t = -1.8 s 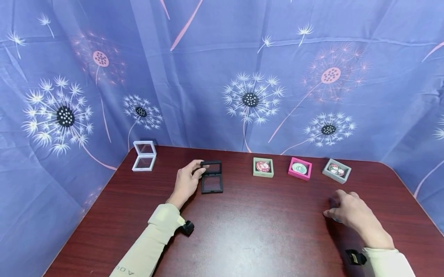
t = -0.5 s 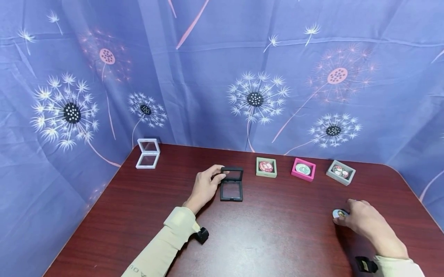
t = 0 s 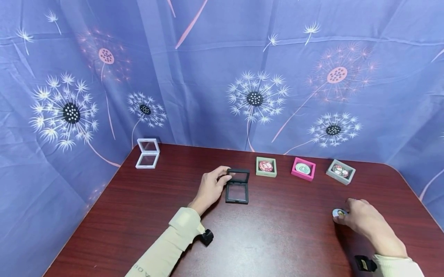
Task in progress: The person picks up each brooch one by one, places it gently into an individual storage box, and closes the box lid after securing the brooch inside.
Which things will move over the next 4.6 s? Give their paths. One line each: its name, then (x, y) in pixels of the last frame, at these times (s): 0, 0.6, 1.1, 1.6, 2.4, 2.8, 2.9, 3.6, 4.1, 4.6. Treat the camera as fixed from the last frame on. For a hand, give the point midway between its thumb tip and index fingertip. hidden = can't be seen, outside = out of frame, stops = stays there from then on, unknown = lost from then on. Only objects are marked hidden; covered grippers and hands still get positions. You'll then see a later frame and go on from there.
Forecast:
black hinged display box: (237, 185) (248, 189) (254, 192) stops
round light blue portrait brooch: (339, 213) (339, 213) (339, 213) (338, 212) (338, 211) (338, 211) (337, 210) (320, 206) (309, 204) (300, 201)
left hand: (234, 174) (244, 177) (250, 179) (252, 180) (252, 187) (252, 197) stops
right hand: (343, 215) (345, 215) (345, 214) (343, 214) (344, 214) (343, 214) (342, 214) (325, 208) (313, 208) (304, 206)

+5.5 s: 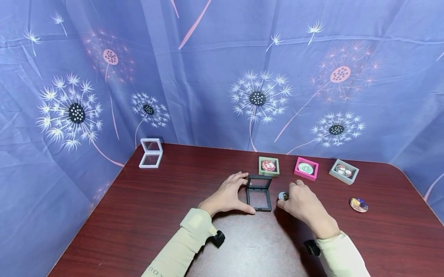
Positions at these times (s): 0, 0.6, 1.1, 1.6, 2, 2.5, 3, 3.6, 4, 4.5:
round light blue portrait brooch: (284, 197) (273, 195) (266, 193) (261, 193) (259, 193) (258, 193) (258, 193) (257, 194) stops
right hand: (288, 200) (277, 199) (271, 195) (265, 194) (264, 194) stops

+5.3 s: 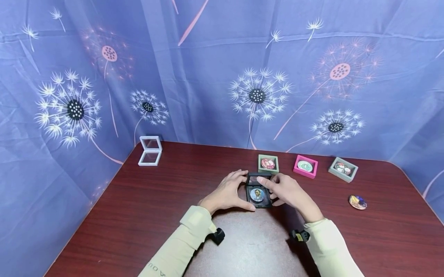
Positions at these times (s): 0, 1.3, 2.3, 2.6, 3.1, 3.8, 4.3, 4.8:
right hand: (266, 183) (269, 179) (267, 189) (267, 190) stops

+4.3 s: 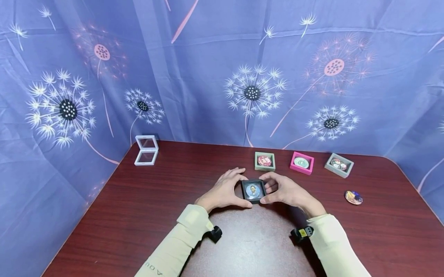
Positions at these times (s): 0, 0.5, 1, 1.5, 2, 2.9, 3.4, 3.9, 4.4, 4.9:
black hinged display box: (253, 191) (253, 191) (254, 191) (253, 191) (254, 192) (265, 192) (272, 191) (279, 190) (286, 189) (294, 189)
round light blue portrait brooch: (253, 191) (253, 191) (253, 191) (253, 191) (253, 191) (264, 191) (271, 191) (278, 190) (285, 188) (293, 188)
right hand: (263, 190) (263, 190) (261, 190) (261, 190) (262, 191) (273, 190) (280, 190) (286, 189) (293, 188) (302, 188)

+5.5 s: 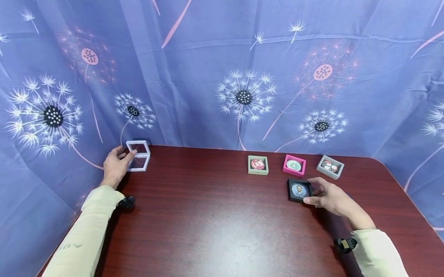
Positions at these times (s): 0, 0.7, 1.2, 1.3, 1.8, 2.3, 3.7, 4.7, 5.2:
black hinged display box: (300, 191) (310, 190) (314, 189) stops
white hinged display box: (139, 155) (139, 155) (140, 156) (140, 155) (140, 156) (141, 156) (149, 160) (159, 165) (168, 167)
round light blue portrait brooch: (299, 190) (310, 189) (313, 189) stops
left hand: (129, 147) (130, 146) (135, 149) (135, 149) (135, 149) (134, 151) (144, 155) (154, 158) (163, 161)
right hand: (307, 191) (318, 191) (322, 190) (323, 190) (324, 189) (324, 190) (340, 186) (343, 189) (344, 191)

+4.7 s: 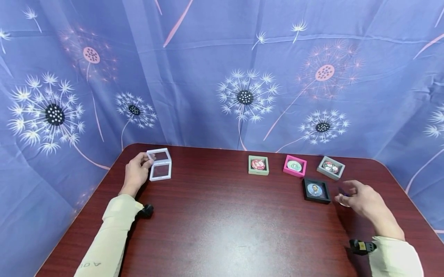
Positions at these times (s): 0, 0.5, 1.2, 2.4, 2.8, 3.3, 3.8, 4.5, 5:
white hinged display box: (160, 164) (168, 167) (184, 171) (211, 184) stops
left hand: (154, 158) (163, 160) (179, 164) (205, 176) (206, 178) (208, 190) stops
right hand: (343, 190) (344, 192) (347, 195) (348, 199) (348, 198) (348, 197) (347, 199) (350, 201) (351, 204)

